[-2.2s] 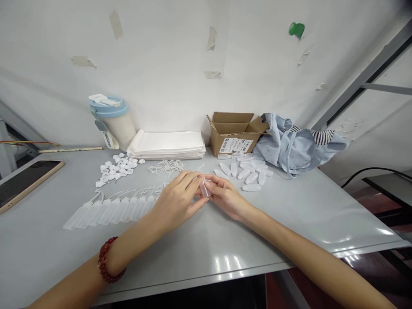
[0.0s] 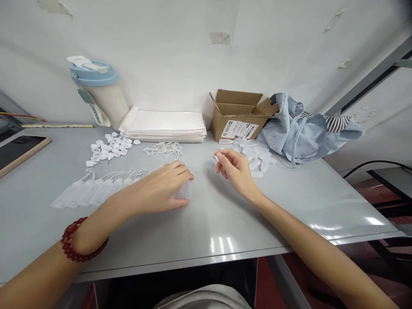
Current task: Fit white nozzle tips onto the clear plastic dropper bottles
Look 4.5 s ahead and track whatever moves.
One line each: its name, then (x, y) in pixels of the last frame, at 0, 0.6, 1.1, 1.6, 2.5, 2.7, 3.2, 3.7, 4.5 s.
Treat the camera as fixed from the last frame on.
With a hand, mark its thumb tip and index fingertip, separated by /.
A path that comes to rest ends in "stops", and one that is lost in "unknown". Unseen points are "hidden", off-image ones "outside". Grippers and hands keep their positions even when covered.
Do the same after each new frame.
left hand: (189, 200)/(193, 184) (187, 191)/(192, 177) (162, 159)/(167, 163) (161, 167)/(164, 171) (155, 159)/(158, 159) (161, 163)/(161, 161) (165, 152)/(164, 154) (163, 159)/(162, 157) (160, 144)/(164, 143)
right hand: (218, 154)/(215, 158) (220, 154)/(218, 159) (220, 159)/(216, 159) (218, 165)/(211, 162) (218, 163)/(212, 162) (220, 163)/(213, 161) (224, 161)/(217, 159) (230, 156)/(227, 150) (225, 154)/(222, 148)

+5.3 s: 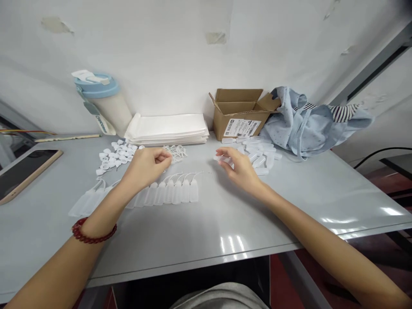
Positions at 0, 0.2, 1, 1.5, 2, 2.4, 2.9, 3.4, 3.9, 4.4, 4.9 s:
clear dropper bottle: (225, 160) (225, 159) (228, 158) (211, 172) (210, 172) (213, 172) (214, 172) (210, 175) (213, 168) (213, 169) (204, 179)
white nozzle tip: hidden hidden hidden (191, 163) (199, 170) (201, 168) (203, 168) (202, 172) (202, 169) hidden hidden
left hand: (170, 161)/(171, 163) (166, 163)/(163, 168) (166, 146)/(164, 149) (192, 163)/(193, 165) (200, 170)/(200, 173) (202, 171)/(202, 176) (206, 167)/(201, 171) (206, 172)/(203, 168) (199, 168)/(199, 161) (212, 183)/(212, 163) (205, 189)/(204, 167)
right hand: (222, 161)/(216, 154) (223, 161)/(217, 154) (225, 158)/(218, 154) (209, 173)/(206, 160) (207, 176)/(205, 162) (210, 174)/(202, 164) (209, 174)/(203, 167) (208, 178)/(198, 171) (210, 171)/(207, 164) (207, 172)/(213, 166) (211, 176)/(203, 173)

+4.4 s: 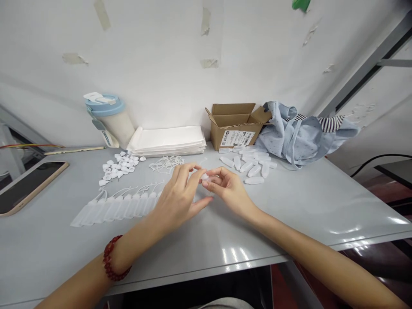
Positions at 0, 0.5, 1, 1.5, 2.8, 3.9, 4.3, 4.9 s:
clear dropper bottle: (207, 179) (200, 189) (199, 199) (198, 200) (198, 198) (198, 198) (198, 198) hidden
clear dropper bottle: hidden hidden hidden hidden (226, 161) (206, 184) (205, 188) (205, 181)
left hand: (207, 192)/(207, 174) (201, 199)/(200, 177) (200, 208)/(202, 190) (198, 207)/(203, 189) (170, 176)/(178, 180) (191, 180)/(196, 182) (194, 183)/(195, 185) (195, 194)/(204, 187)
right hand: (202, 182)/(209, 176) (207, 185)/(199, 182) (209, 192)/(200, 197) (207, 194)/(199, 191) (233, 166)/(225, 162) (210, 188)/(207, 184) (211, 194)/(204, 184) (213, 190)/(203, 170)

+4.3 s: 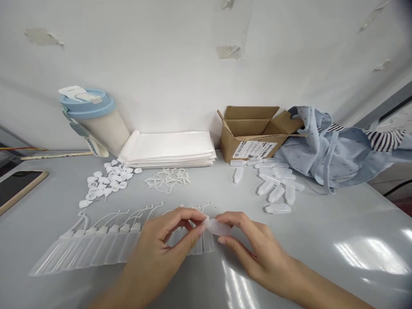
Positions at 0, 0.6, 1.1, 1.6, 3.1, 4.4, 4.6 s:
clear dropper bottle: (218, 227) (219, 220) (222, 222) (223, 225) (218, 238) (217, 232) (219, 233)
white nozzle tip: (204, 221) (212, 208) (213, 208) (210, 192) (223, 199) (216, 203) (217, 205)
left hand: (203, 223)/(204, 222) (205, 243)/(218, 229) (203, 239)/(216, 219) (210, 249)/(214, 221) (209, 244)/(223, 227) (216, 239)/(221, 217) (214, 240)/(222, 220)
right hand: (226, 236)/(217, 224) (229, 233)/(218, 208) (228, 233)/(217, 212) (227, 229)/(219, 213) (219, 252)/(209, 220) (220, 233)/(215, 217) (222, 233)/(217, 218)

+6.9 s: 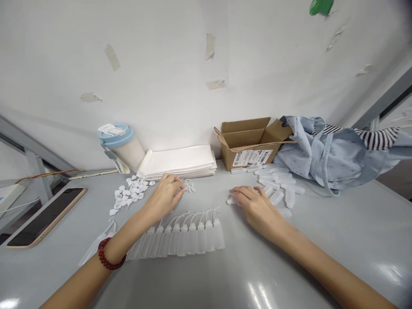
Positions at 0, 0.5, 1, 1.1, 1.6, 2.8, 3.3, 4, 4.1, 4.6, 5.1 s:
clear dropper bottle: (233, 200) (231, 200) (230, 204) (227, 204) (224, 215) (224, 216) (222, 219) (228, 215) (228, 218) (231, 228) (228, 232)
white nozzle tip: hidden (179, 183) (185, 189) (194, 189) (211, 193) (217, 207) (215, 212) (227, 196) (226, 198) (225, 206) (227, 212)
left hand: (184, 188)/(186, 192) (178, 184)/(179, 186) (185, 189)/(186, 192) (191, 191)/(192, 193) (210, 193)/(210, 196) (217, 209)/(220, 212) (214, 218)/(221, 221) (223, 233)/(226, 212) (225, 234)/(226, 212) (226, 233)/(228, 217) (224, 237)/(229, 218)
right hand: (248, 200)/(231, 198) (238, 202)/(226, 196) (235, 206)/(225, 198) (232, 210)/(223, 200) (228, 223)/(219, 205) (228, 223)/(219, 211) (226, 226)/(213, 212) (226, 217)/(224, 208) (225, 218)/(224, 210) (233, 208)/(231, 222) (234, 215)/(230, 229)

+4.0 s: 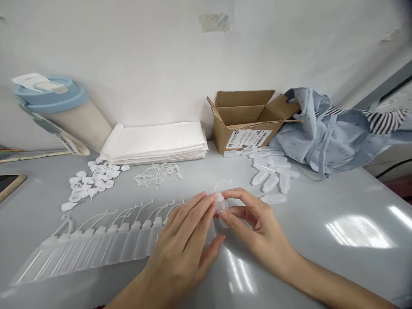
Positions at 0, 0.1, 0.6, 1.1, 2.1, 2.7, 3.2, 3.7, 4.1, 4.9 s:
clear dropper bottle: (221, 207) (222, 211) (225, 222) (220, 224) (220, 225) (221, 225) (221, 225) (221, 225) (221, 225) hidden
clear dropper bottle: (274, 198) (274, 198) (274, 198) (274, 198) (274, 198) (274, 198) (270, 201) (249, 194) (215, 216) (209, 228)
white nozzle tip: (221, 184) (219, 186) (217, 196) (218, 201) (217, 199) (220, 201) (220, 201) (220, 201) hidden hidden
white nozzle tip: hidden hidden hidden hidden hidden hidden hidden (142, 165) (199, 217) (200, 224)
left hand: (216, 229)/(221, 206) (218, 230)/(220, 206) (220, 229)/(223, 212) (216, 230)/(222, 210) (218, 236)/(218, 210) (150, 185)/(152, 182) (180, 183)/(180, 175) (135, 163)/(148, 163) (200, 211)/(199, 216) (197, 228)/(200, 231)
right hand: (220, 211)/(217, 199) (219, 212)/(216, 201) (229, 200)/(226, 215) (228, 206)/(223, 221) (229, 204)/(218, 204) unknown

